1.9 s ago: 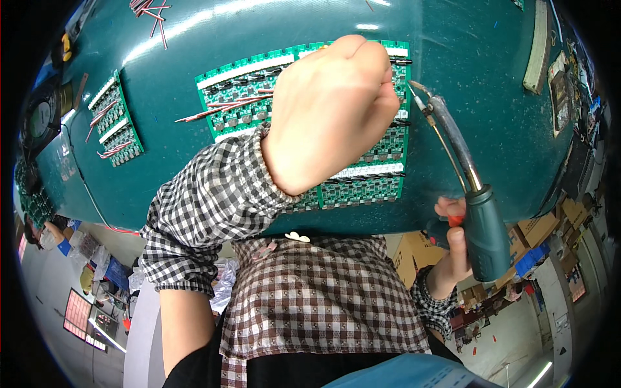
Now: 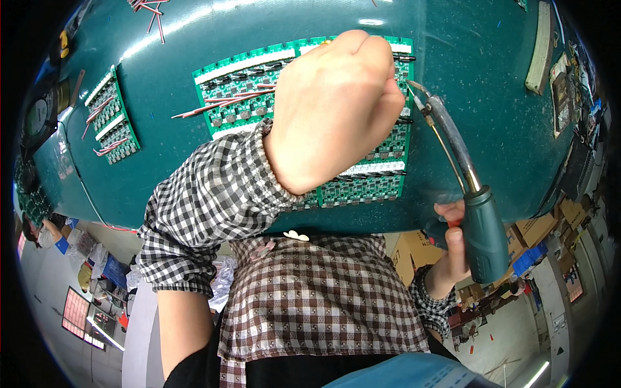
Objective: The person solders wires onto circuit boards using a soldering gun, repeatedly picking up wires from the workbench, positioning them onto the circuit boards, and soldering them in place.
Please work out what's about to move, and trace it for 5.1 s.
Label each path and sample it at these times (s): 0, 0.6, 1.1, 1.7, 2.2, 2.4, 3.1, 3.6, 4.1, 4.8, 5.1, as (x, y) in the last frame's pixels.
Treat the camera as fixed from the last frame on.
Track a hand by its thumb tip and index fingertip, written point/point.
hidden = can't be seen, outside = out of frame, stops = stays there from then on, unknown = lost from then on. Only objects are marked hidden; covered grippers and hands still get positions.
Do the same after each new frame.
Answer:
green soldering gun: (478, 204) (476, 203) (476, 203) (473, 201) (481, 203) (494, 194) (507, 178) (521, 174) (525, 169) (519, 200) (478, 197)
large green circuit board panel: (309, 118) (309, 118) (309, 118) (309, 118) (309, 118) (309, 118) (310, 119) (375, 95) stops
short red and white wire: hidden hidden hidden hidden hidden hidden hidden hidden (215, 22) (260, 129) (278, 112)
right hand: (443, 231)/(464, 196) (440, 232)/(461, 198) (441, 231)/(461, 197) (437, 230)/(461, 194) (455, 232)/(459, 202) (478, 224)/(471, 193) (504, 197)/(486, 168) (518, 191)/(503, 169) (522, 180)/(508, 161) (505, 230)/(495, 185) (453, 236)/(456, 179)

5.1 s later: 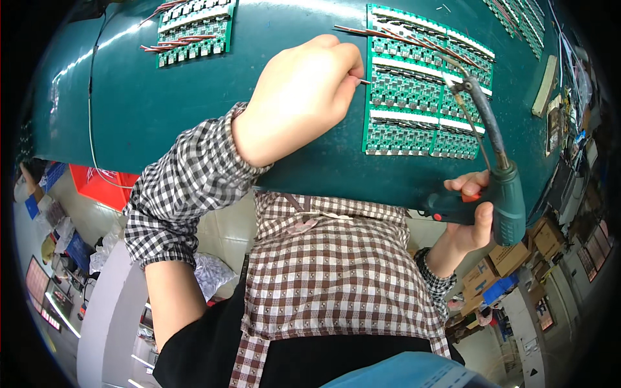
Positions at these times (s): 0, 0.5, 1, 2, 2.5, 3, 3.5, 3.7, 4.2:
green soldering gun: (504, 180) (483, 186) (475, 189) (459, 194) stops
short red and white wire: (353, 79) (360, 85) stops
left hand: (353, 78)/(353, 71) (365, 85)/(358, 81) (359, 89)/(356, 85) stops
right hand: (486, 211)/(484, 168) (464, 215)/(460, 178) (455, 219)/(458, 181) (424, 221)/(445, 191) (418, 222)/(439, 193) (418, 220)/(433, 197) (423, 223)/(439, 198) (425, 224)/(442, 197) (419, 224)/(435, 199)

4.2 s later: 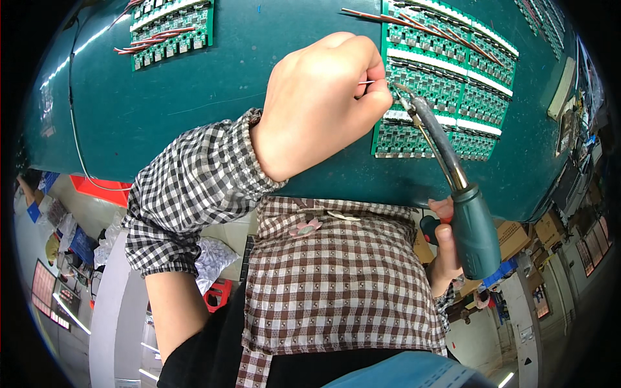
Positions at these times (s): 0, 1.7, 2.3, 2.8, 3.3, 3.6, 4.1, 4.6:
green soldering gun: (468, 202) (470, 203) (468, 202) (466, 201) (466, 202) (470, 203) (500, 190) (504, 184)
short red and white wire: (372, 81) (372, 83) (371, 84) (371, 84) (370, 84) (369, 84) (359, 86) (359, 86)
right hand: (428, 230)/(445, 200) (433, 227)/(444, 203) (429, 229)/(449, 197) (426, 230)/(448, 196) (426, 230)/(444, 199) (436, 228)/(442, 210) (479, 219)/(483, 183) (484, 210)/(480, 186)

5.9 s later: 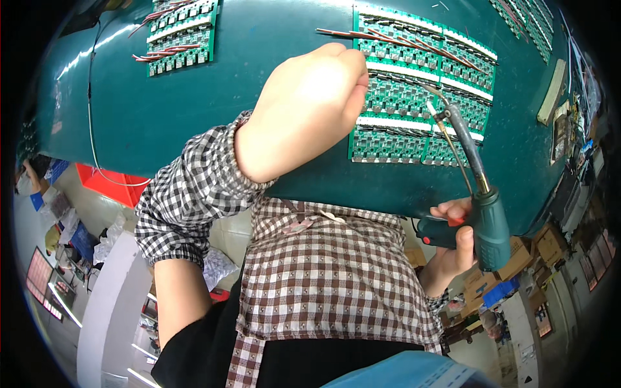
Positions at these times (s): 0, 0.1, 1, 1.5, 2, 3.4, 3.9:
green soldering gun: (486, 201) (485, 201) (464, 204) (462, 203) stops
right hand: (464, 233)/(466, 198) (462, 232)/(465, 197) (432, 230)/(448, 199) (427, 230)/(442, 201) (423, 230)/(440, 201) (423, 229)/(439, 205) (425, 230)/(445, 200)

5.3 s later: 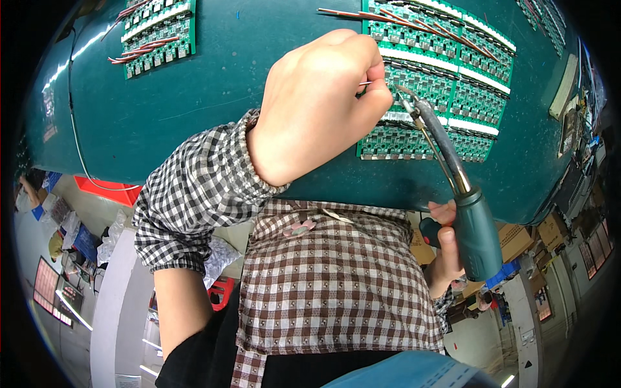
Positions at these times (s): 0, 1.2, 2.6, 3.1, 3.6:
green soldering gun: (471, 205) (558, 234) (468, 208) (468, 209) (474, 213)
short red and white wire: (368, 82) (320, 80) (368, 85) stops
left hand: (366, 79)/(366, 76) (338, 77)/(331, 73) (366, 80)/(365, 79) stops
right hand: (433, 230)/(450, 200) (560, 207)/(560, 207) (429, 235)/(447, 199) (427, 235)/(443, 202) (437, 238)/(454, 203)

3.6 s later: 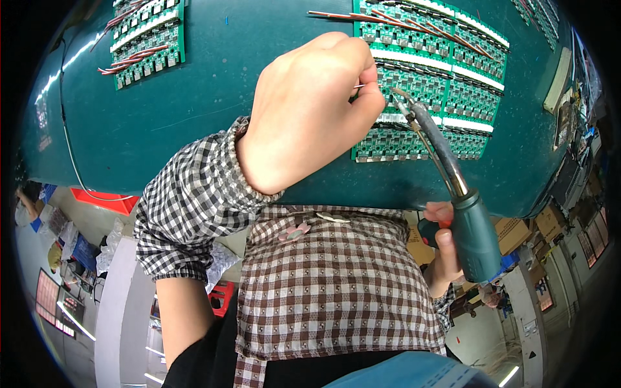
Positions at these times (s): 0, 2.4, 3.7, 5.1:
right hand: (433, 233)/(449, 198) (428, 232)/(444, 202) (425, 231)/(437, 205) (424, 229)/(434, 205)

